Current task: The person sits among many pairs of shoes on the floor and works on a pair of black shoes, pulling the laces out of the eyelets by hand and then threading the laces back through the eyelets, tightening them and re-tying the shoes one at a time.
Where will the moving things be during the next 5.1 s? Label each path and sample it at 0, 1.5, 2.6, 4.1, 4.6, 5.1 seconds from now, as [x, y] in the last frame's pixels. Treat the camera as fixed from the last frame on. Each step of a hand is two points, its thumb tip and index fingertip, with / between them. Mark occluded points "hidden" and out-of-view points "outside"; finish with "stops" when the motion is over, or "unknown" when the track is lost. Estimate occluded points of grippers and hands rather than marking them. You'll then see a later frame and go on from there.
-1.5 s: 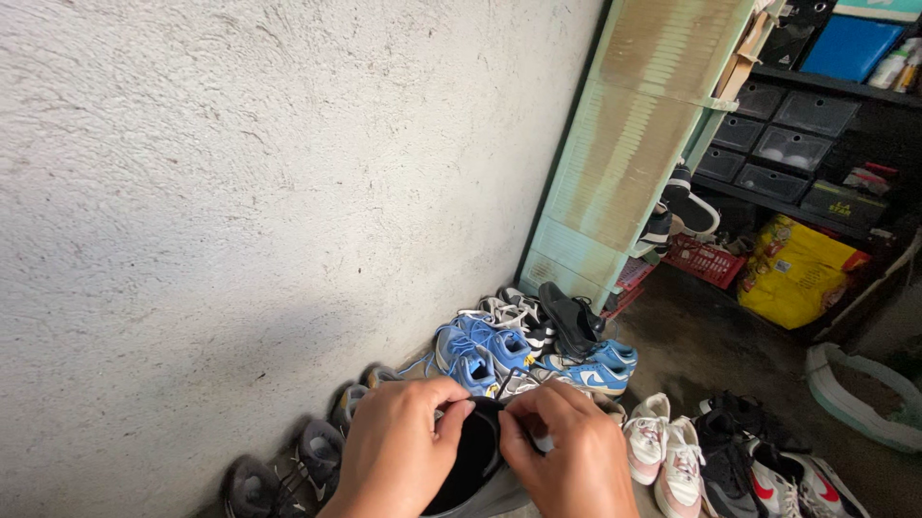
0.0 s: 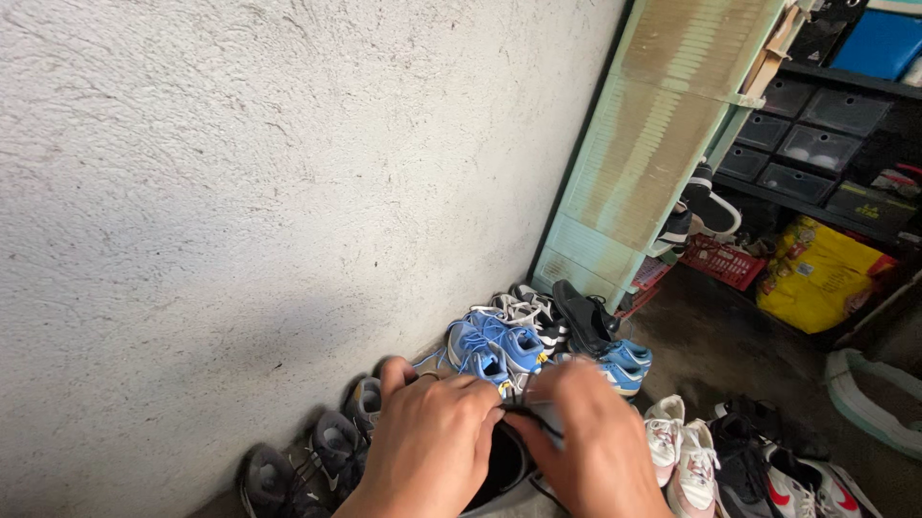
black leather shoe: [504, 472] [524, 468] [516, 456] [504, 457] [497, 455] [460, 489]
black shoelace: [536, 419] [528, 425] [585, 446] [529, 418] [529, 420] [495, 463]
left hand: [486, 416]/[487, 414] [510, 453]/[504, 410] [514, 453]/[493, 406] [494, 399]/[506, 392] [478, 365]/[494, 375] [482, 452]/[475, 448]
right hand: [517, 425]/[540, 387] [526, 399]/[529, 408] [592, 369]/[573, 397] [550, 393]/[533, 414] [566, 389]/[549, 414] [506, 435]/[503, 452]

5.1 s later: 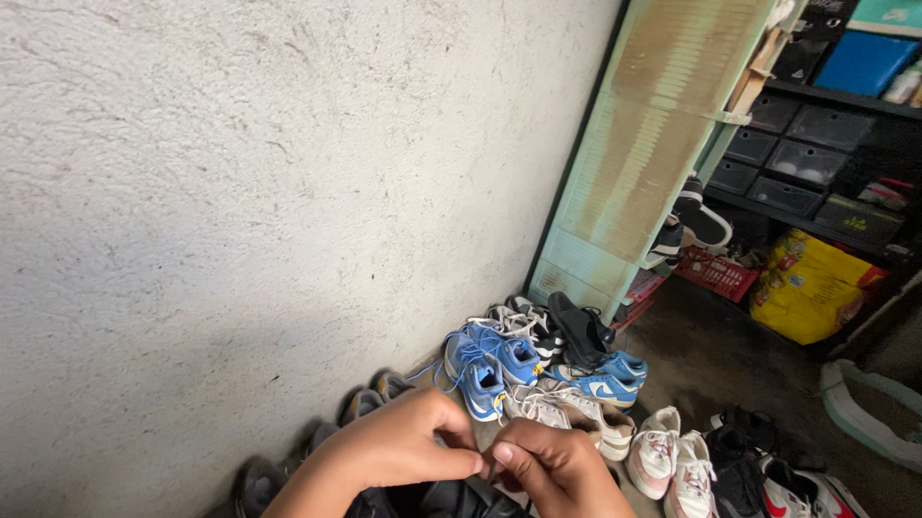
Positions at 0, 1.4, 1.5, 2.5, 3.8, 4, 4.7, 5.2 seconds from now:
black leather shoe: [454, 501] [482, 432] [477, 404] [472, 466] [474, 476] [477, 476] [485, 473] [485, 468]
black shoelace: [488, 475] [582, 381] [599, 372] [504, 421] [513, 456] [519, 458] [525, 453] [522, 443]
left hand: [476, 463]/[469, 460] [452, 370]/[432, 373] [447, 358]/[423, 367] [469, 431]/[461, 413] [484, 454]/[482, 435] [486, 455]/[486, 434] [495, 434]/[485, 418] [493, 421]/[484, 407]
right hand: [500, 446]/[496, 464] [748, 358]/[719, 387] [745, 358]/[698, 338] [541, 389]/[527, 388] [503, 431]/[502, 434] [500, 425]/[490, 432] [501, 409]/[495, 416] [509, 397]/[496, 401]

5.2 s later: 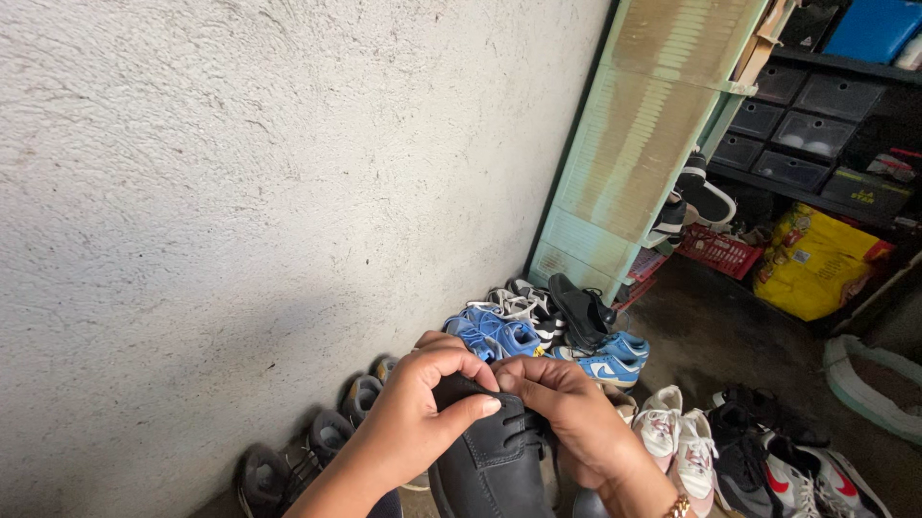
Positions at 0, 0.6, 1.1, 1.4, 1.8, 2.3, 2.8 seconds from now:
black leather shoe: [487, 455] [485, 451] [483, 447] [464, 421] [482, 438] [488, 410] [485, 408]
black shoelace: [524, 427] [524, 424] [489, 378] [557, 390] [510, 401] [546, 427] [551, 422]
left hand: [494, 407]/[485, 392] [493, 401]/[483, 384] [481, 383]/[471, 375] [448, 362]/[436, 357] [472, 377]/[457, 370] [482, 362]/[457, 383] [480, 389]/[474, 410]
right hand: [510, 381]/[497, 386] [512, 384]/[504, 388] [495, 393]/[497, 376] [694, 350]/[676, 350] [555, 392]/[556, 382] [551, 372]/[538, 386] [556, 388]/[551, 397]

